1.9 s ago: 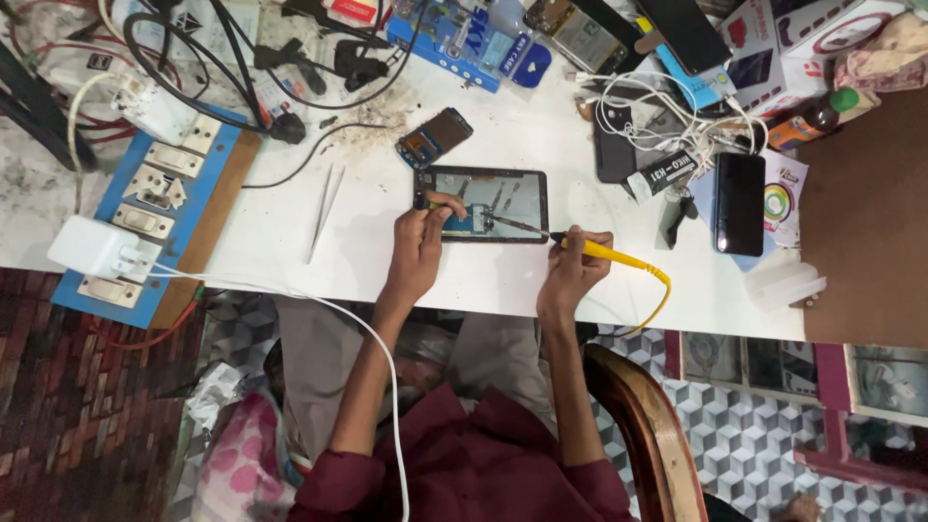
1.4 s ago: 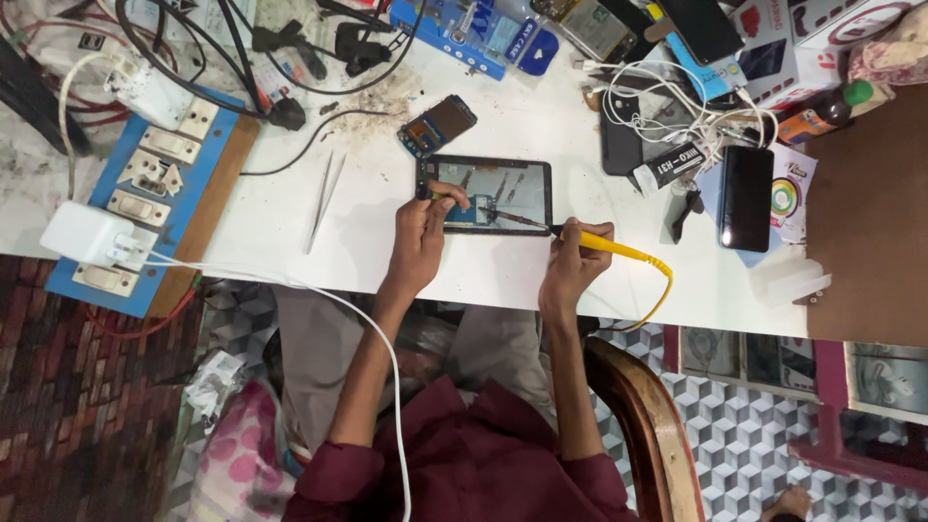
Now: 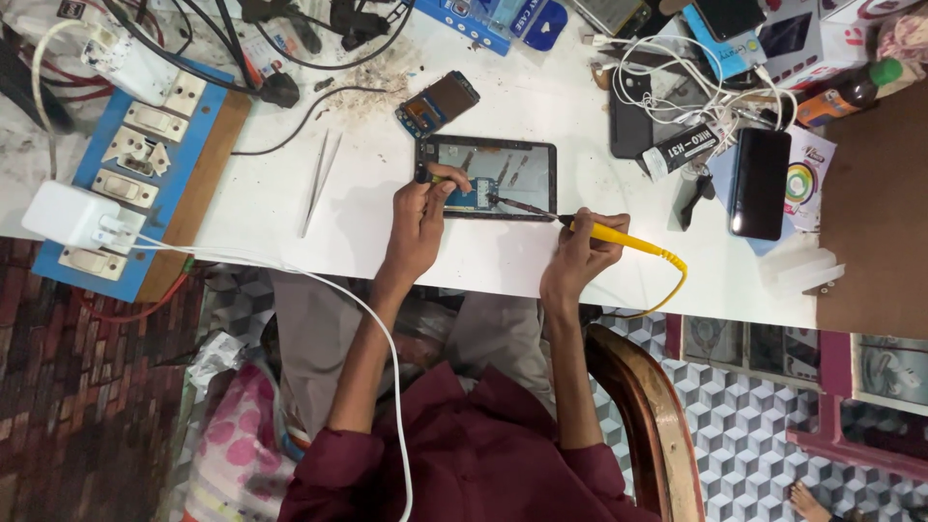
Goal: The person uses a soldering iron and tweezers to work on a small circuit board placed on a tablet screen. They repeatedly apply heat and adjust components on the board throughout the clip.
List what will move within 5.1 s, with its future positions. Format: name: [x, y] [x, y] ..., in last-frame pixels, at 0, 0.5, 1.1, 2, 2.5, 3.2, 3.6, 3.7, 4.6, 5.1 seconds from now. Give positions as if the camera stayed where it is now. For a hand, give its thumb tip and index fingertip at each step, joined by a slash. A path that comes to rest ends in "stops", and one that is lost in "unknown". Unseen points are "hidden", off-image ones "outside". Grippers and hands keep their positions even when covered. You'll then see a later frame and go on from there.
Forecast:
yellow soldering iron: [593, 229] [588, 227] [593, 233] [588, 233] [587, 228] [593, 232] [605, 229] [604, 224] [603, 209] [604, 217]
right hand: [584, 210]/[592, 226] [579, 206]/[586, 222] [588, 211]/[594, 230] [579, 215]/[590, 231] [578, 208]/[586, 226] [588, 212]/[596, 229] [601, 206]/[602, 223] [604, 203]/[601, 218] [591, 202]/[596, 202] [598, 208]/[594, 203]

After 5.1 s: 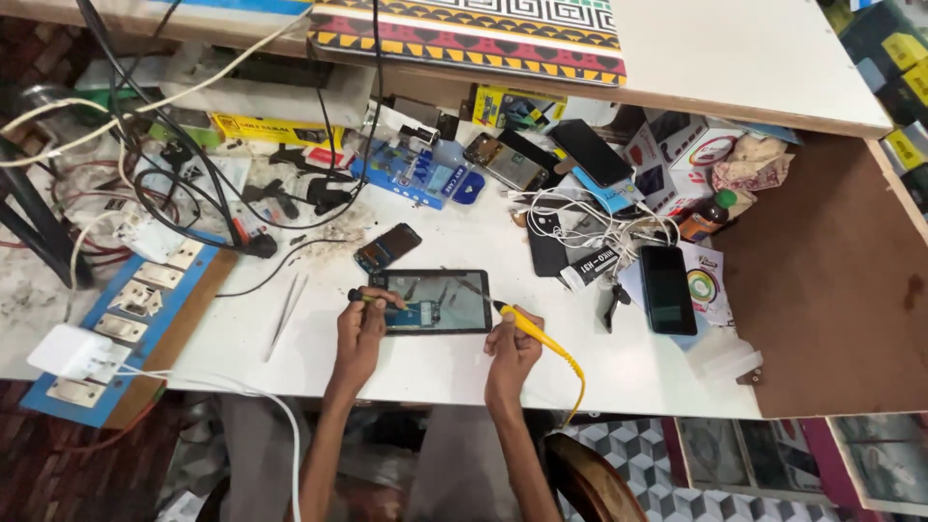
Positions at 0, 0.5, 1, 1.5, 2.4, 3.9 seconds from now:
green and black screwdriver: [371, 299] [368, 300] [371, 305] [370, 299] [365, 296] [364, 280]
left hand: [382, 297]/[394, 301] [377, 303]/[391, 305] [379, 307]/[395, 309] [376, 301]/[393, 306] [369, 293]/[383, 298] [367, 279]/[384, 280]

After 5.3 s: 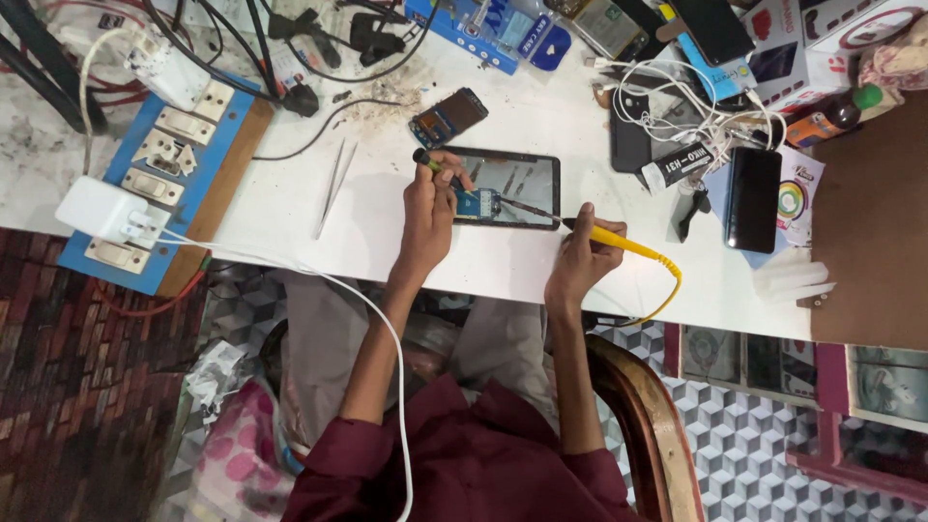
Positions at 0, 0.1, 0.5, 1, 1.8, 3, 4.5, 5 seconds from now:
green and black screwdriver: [436, 167] [436, 168] [437, 166] [436, 163] [474, 188] [410, 191] [396, 167] [403, 180]
small blue circuit board: [473, 204] [473, 204] [473, 204] [473, 204] [477, 196] [439, 215] [449, 197] [436, 175]
left hand: [444, 167]/[459, 164] [445, 167]/[460, 164] [441, 177]/[458, 160] [442, 170]/[460, 161] [472, 199]/[471, 168] [435, 194]/[415, 183] [415, 166]/[401, 168] [428, 180]/[379, 169]
right hand: [591, 209]/[590, 228] [591, 209]/[590, 229] [597, 210]/[592, 230] [593, 210]/[590, 230] [620, 212]/[600, 221] stops

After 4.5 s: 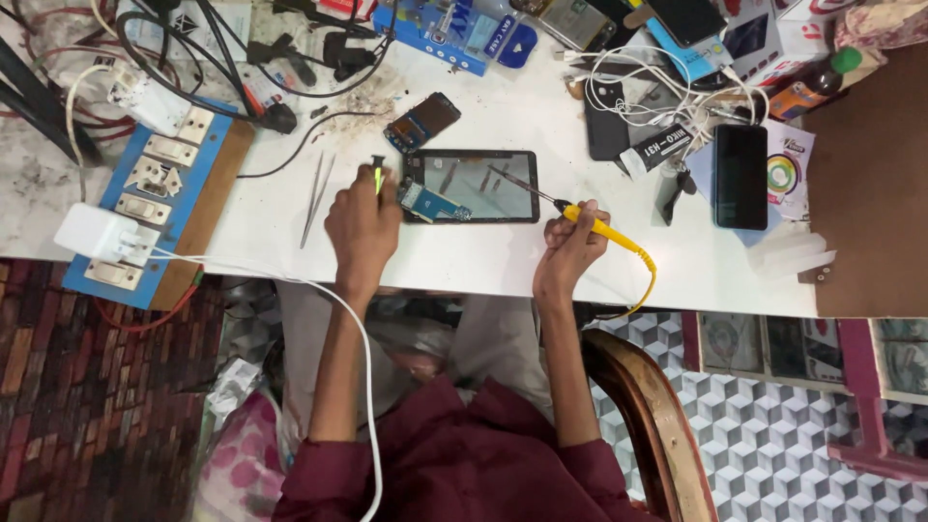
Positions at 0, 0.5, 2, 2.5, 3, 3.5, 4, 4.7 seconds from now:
yellow soldering iron: [583, 218] [581, 218] [566, 221] [564, 223] [559, 219] [566, 218] [560, 213] [568, 223]
green and black screwdriver: [378, 178] [386, 190] [418, 166] [416, 168] [422, 168] [414, 167] stops
small blue circuit board: [434, 204] [419, 184] [444, 198] [444, 196] [439, 186] [437, 188] [438, 180] [436, 193]
left hand: [395, 176]/[384, 179] [409, 189]/[363, 181] [416, 159]/[429, 156] [419, 162]/[432, 160] [423, 163]/[435, 157] [412, 164]/[430, 154] stops
right hand: [596, 204]/[579, 212] [594, 203]/[577, 212] [552, 201]/[558, 216] [550, 202]/[560, 219] [545, 198]/[554, 216] [557, 202]/[562, 217] [539, 197]/[552, 210] [545, 202]/[554, 217]

